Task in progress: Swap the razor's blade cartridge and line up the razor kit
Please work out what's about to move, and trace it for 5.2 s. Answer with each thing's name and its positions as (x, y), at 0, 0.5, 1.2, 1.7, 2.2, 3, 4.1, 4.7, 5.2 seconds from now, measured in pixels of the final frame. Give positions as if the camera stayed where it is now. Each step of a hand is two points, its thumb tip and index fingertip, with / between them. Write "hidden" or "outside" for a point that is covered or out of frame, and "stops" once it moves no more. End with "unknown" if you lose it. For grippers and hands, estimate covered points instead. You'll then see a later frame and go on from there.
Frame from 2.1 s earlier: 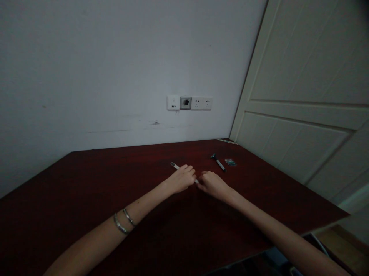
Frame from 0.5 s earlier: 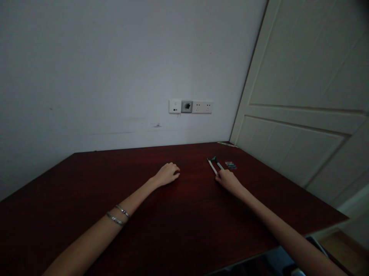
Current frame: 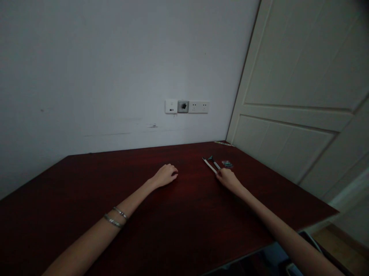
white toothbrush: (212, 168) (232, 163) (224, 167) stops
left hand: (177, 175)/(178, 174) (176, 174)/(177, 173) (174, 175)/(175, 174) (167, 174)/(169, 174) (161, 174)/(163, 174) (145, 175)/(145, 169) (143, 174)/(144, 170) stops
right hand: (217, 175)/(217, 177) (237, 169)/(237, 171) (228, 172)/(228, 175) (225, 165)/(227, 166) (227, 171)/(228, 171) (187, 164)/(189, 161) (186, 168)/(186, 164) stops

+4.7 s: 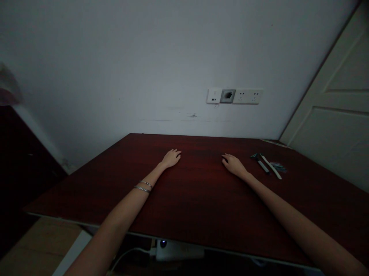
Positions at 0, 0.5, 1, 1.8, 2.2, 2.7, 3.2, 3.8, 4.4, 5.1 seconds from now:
black and silver razor handle: (262, 165) (262, 165) (262, 165) (262, 165) (260, 161) (237, 151) (211, 148) (194, 159) (194, 163) (195, 165)
razor blade cartridge: (254, 156) (254, 156) (254, 156) (254, 156) (254, 154) (231, 140) (206, 138) (195, 148) (194, 154) (196, 155)
left hand: (180, 156)/(181, 152) (180, 156)/(181, 152) (180, 156)/(180, 152) (180, 155)/(181, 151) (180, 155)/(181, 152) (190, 148)/(191, 148) (215, 147)/(215, 153) (197, 155)/(193, 160) (196, 162)/(192, 163) (198, 163)/(193, 163)
right hand: (223, 160)/(221, 156) (223, 160)/(222, 156) (223, 159)/(222, 156) (263, 160)/(265, 162) (262, 165)/(264, 165) (238, 154)/(237, 156) (215, 153)/(215, 155) (217, 154)/(222, 159) (230, 158)/(235, 165) (248, 160)/(250, 163)

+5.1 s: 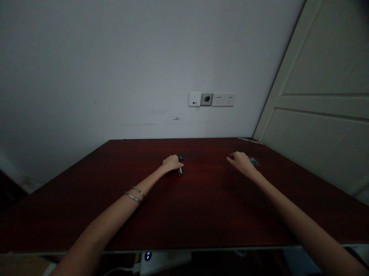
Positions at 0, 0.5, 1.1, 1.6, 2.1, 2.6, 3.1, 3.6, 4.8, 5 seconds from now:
white toothbrush: (246, 160) (246, 160) (221, 158) (191, 168) (190, 170) stops
clear blade cartridge case: (254, 161) (254, 161) (254, 161) (254, 161) (254, 161) (254, 161) (254, 161) (254, 160) (204, 160) (202, 161)
left hand: (183, 165)/(178, 165) (179, 156)/(176, 160) (179, 157)/(176, 161) (179, 160)/(176, 164) (178, 160)/(175, 164) (177, 159)/(175, 164) (182, 153)/(180, 159) (181, 153)/(181, 159) (202, 168)/(201, 159) (201, 168)/(199, 161)
right hand: (228, 158)/(229, 160) (248, 165)/(252, 165) (224, 164)/(225, 167) (196, 173)/(196, 172) (191, 177)/(192, 174) (198, 168)/(200, 163) (250, 159)/(252, 148) (252, 163)/(253, 151) (206, 167)/(203, 150) (205, 167)/(202, 149)

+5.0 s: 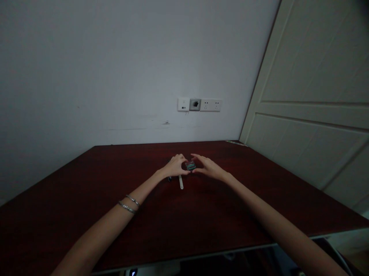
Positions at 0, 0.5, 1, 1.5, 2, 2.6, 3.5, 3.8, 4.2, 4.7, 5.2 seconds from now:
black and silver razor handle: (170, 179) (170, 179) (170, 179) (170, 179) (170, 179) (170, 179) (170, 179) (170, 179) (165, 174) (166, 171) (169, 161)
razor blade cartridge: (170, 163) (170, 163) (170, 163) (170, 163) (170, 163) (170, 163) (170, 163) (170, 163) (169, 163) (170, 162) (174, 149)
left hand: (190, 173)/(189, 165) (187, 173)/(187, 167) (187, 176)/(186, 170) (178, 161)/(180, 155) (161, 161)/(164, 157) (156, 164)/(157, 161) (159, 166)/(158, 162) (158, 164)/(158, 162) (173, 171)/(166, 172) (171, 172)/(167, 173) (174, 162)/(171, 166)
right hand: (194, 172)/(191, 154) (197, 170)/(195, 154) (196, 171)/(194, 155) (192, 175)/(189, 158) (188, 171)/(186, 155) (192, 169)/(189, 156) (200, 165)/(197, 162) (200, 165)/(197, 162) (200, 165)/(197, 162) (200, 165)/(197, 162) (184, 156)/(182, 158)

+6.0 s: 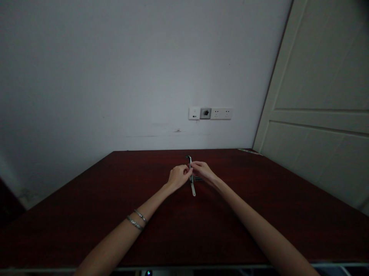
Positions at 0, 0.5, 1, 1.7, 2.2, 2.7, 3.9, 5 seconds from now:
black and silver razor handle: (191, 168) (195, 168) (194, 173) (192, 173) (192, 173) (192, 173) (181, 161) (181, 165)
white toothbrush: (193, 186) (193, 186) (193, 186) (193, 186) (193, 186) (193, 186) (193, 186) (193, 154)
razor blade cartridge: (189, 156) (189, 154) (189, 162) (188, 161) (176, 166) (180, 177) (180, 177) hidden
left hand: (191, 169)/(188, 175) (178, 150)/(184, 153) (182, 155)/(193, 157) (182, 157)/(192, 158) (176, 162)/(180, 165) (174, 160)/(179, 163) (185, 164)/(184, 164) (183, 169)/(184, 163)
right hand: (190, 164)/(190, 166) (192, 161)/(193, 164) (192, 163)/(190, 172) (190, 164)/(190, 175) (190, 164)/(189, 175) (190, 164)/(188, 173) (194, 173)/(193, 172) (204, 162)/(196, 153)

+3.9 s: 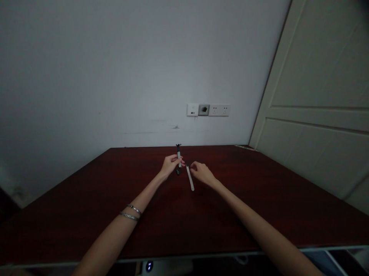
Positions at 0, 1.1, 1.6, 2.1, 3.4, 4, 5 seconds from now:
white toothbrush: (190, 178) (193, 147) (193, 150) (193, 152) (198, 149) (200, 147) (192, 158)
right hand: (192, 168)/(191, 166) (203, 157)/(195, 148) (209, 157)/(197, 150) (207, 158)/(197, 152) (209, 157)/(200, 150) (205, 157)/(203, 148) (195, 164)/(192, 171)

